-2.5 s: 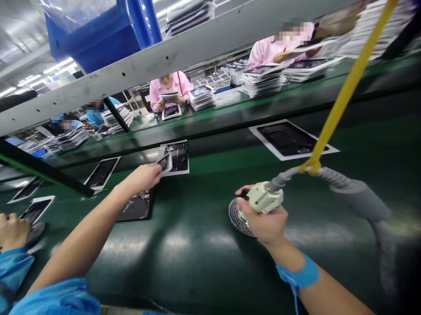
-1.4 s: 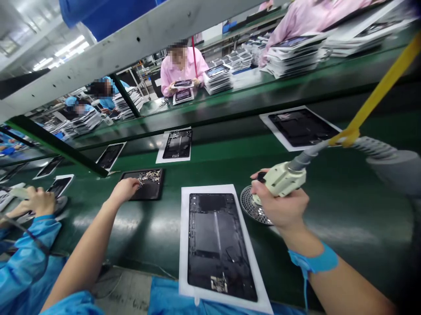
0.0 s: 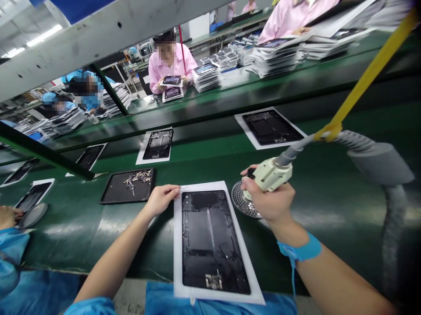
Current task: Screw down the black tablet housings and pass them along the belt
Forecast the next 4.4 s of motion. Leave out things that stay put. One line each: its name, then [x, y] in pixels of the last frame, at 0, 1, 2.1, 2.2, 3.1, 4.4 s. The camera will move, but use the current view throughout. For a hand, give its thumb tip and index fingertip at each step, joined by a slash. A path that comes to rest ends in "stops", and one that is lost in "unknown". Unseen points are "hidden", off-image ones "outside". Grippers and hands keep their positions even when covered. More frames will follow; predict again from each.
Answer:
pale green electric screwdriver: [268, 176] [269, 180] [267, 179] [268, 179] [197, 175] [272, 158]
black tablet housing on white foam sheet: [212, 239] [210, 237] [209, 236] [209, 236] [204, 245] [209, 238]
left hand: [180, 191]/[182, 191] [182, 195]/[183, 192] [181, 193]/[183, 195] [181, 193]/[183, 195] [182, 192]/[186, 195] [205, 192]/[202, 187]
right hand: [242, 177]/[248, 170] [241, 181]/[246, 174] [241, 183]/[247, 174] [241, 183]/[247, 174] [181, 181]/[186, 169] [245, 163]/[252, 148]

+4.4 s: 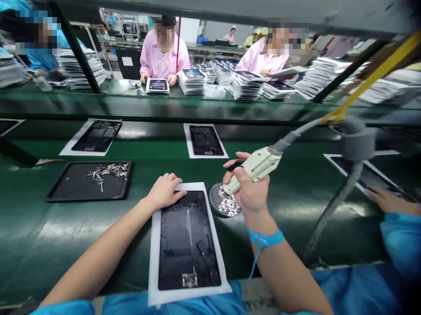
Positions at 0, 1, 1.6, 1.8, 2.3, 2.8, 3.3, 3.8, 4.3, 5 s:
pale green electric screwdriver: [255, 167] [250, 172] [220, 207] [216, 209] [210, 213] [234, 196] [248, 191] [246, 190] [247, 186] [251, 183]
black tablet housing on white foam sheet: [186, 238] [197, 190] [181, 194] [179, 196] [175, 204] [191, 218] [160, 146] [140, 124] [105, 135] [105, 135]
black tablet housing on white foam sheet: [205, 140] [205, 140] [205, 140] [205, 140] [205, 140] [205, 140] [205, 140] [205, 140] [182, 136] [198, 238]
left hand: [184, 193]/[181, 187] [182, 165]/[183, 168] [184, 166]/[184, 168] [184, 167]/[184, 168] [178, 163]/[179, 163] [164, 203]/[160, 205] [129, 145]/[131, 148] [138, 146]/[139, 145] [169, 157]/[170, 160] [192, 285]/[191, 282]
right hand: [234, 169]/[239, 156] [229, 169]/[236, 166] [200, 216]/[200, 200] [196, 217]/[195, 201] [187, 217]/[188, 209] [214, 195]/[216, 188] [224, 189]/[223, 183] [222, 188]/[224, 182] [227, 183]/[227, 180] [231, 181]/[232, 177]

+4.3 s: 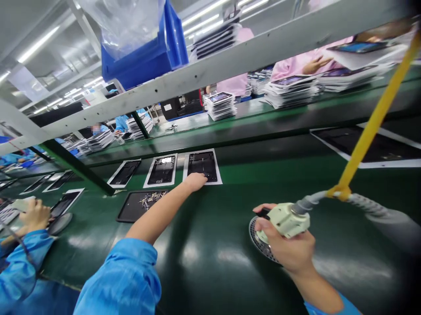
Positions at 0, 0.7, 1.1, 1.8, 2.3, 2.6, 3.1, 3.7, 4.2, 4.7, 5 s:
pale green electric screwdriver: [285, 220] [288, 217] [290, 217] [290, 218] [289, 218] [289, 219] [294, 219] [291, 215] [293, 212] stops
black tablet housing on white foam sheet: [202, 166] [218, 269] [222, 281] [222, 283] [222, 283] [222, 277] [221, 274] stops
left hand: [201, 182]/[203, 185] outside [203, 293]/[203, 284] [143, 203]/[143, 206] [189, 216]/[193, 214] [192, 222]/[197, 224] [197, 233]/[198, 227] [195, 215]/[196, 215] [192, 213]/[199, 212] [195, 216]/[198, 218] [194, 215]/[198, 218]
right hand: [256, 214]/[259, 210] [257, 213]/[262, 207] [258, 213]/[264, 207] [257, 214]/[263, 208] [256, 214]/[264, 208] [256, 214]/[262, 209] [260, 214]/[267, 208] [260, 211]/[265, 206] [261, 208]/[269, 202] stops

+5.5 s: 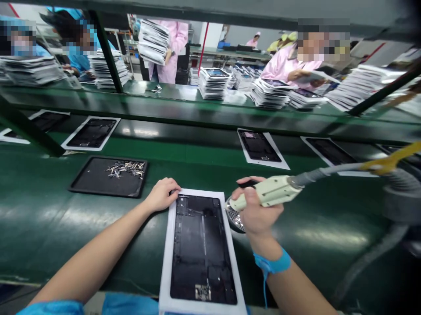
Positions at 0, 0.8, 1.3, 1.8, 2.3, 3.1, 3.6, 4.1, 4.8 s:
pale green electric screwdriver: [271, 192] [194, 178] [207, 180] [240, 186] [280, 192] [280, 193] [242, 215] [238, 214] [236, 214]
black tablet housing on white foam sheet: [201, 247] [195, 250] [190, 226] [206, 248] [207, 200] [205, 200] [198, 200] stops
left hand: [176, 192]/[180, 193] [179, 191]/[180, 195] [180, 193]/[184, 191] [191, 191]/[185, 193] [186, 164]/[185, 166] stops
right hand: [242, 185]/[246, 181] [176, 179]/[183, 172] [191, 181]/[197, 176] unknown

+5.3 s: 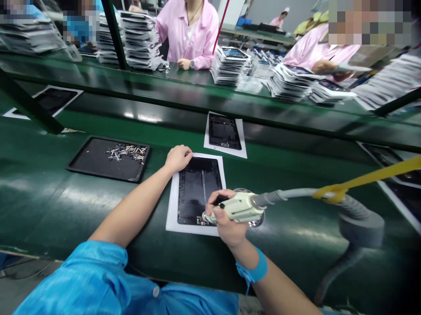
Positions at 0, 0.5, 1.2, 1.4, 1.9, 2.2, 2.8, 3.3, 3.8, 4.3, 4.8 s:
pale green electric screwdriver: [238, 208] [284, 196] [287, 191] [285, 192] [285, 190] [282, 188] [278, 187] [282, 185] [284, 185] [282, 183] [277, 185]
black tablet housing on white foam sheet: [199, 190] [199, 189] [186, 183] [185, 179] [163, 120] [157, 118] [137, 116] stops
black tablet housing on white foam sheet: [224, 131] [224, 131] [224, 131] [224, 131] [224, 131] [224, 131] [221, 121] [233, 138] [202, 235] [205, 240] [203, 242]
left hand: [190, 153]/[191, 156] [185, 154]/[186, 148] [162, 184]/[161, 191] [164, 176]/[161, 181] [146, 115]/[144, 117] [155, 114]/[151, 110] [190, 141]/[195, 141] [189, 152]/[191, 156] [184, 270]/[186, 272] [191, 182]/[187, 184] [191, 180]/[186, 183]
right hand: [213, 206]/[219, 195] [260, 188]/[267, 181] [264, 187]/[264, 180] [263, 187]/[265, 180] [266, 185]/[267, 180] [266, 184]/[264, 180] [267, 185]/[264, 178] [270, 183]/[266, 181] [266, 183]/[265, 180] [261, 182]/[260, 178] [261, 183]/[259, 178]

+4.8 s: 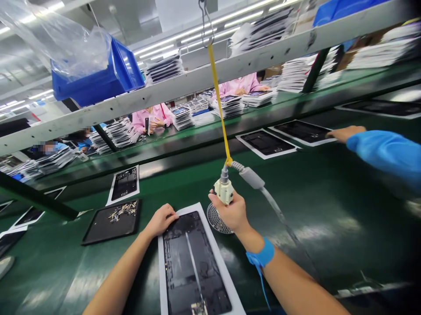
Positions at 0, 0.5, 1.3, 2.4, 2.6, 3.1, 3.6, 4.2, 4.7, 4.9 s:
left hand: [179, 213]/[178, 218] [133, 211]/[134, 213] [114, 218]/[113, 221] [162, 227]/[165, 227] [164, 223]/[167, 224] [169, 230]/[169, 223] [163, 213]/[167, 213] stops

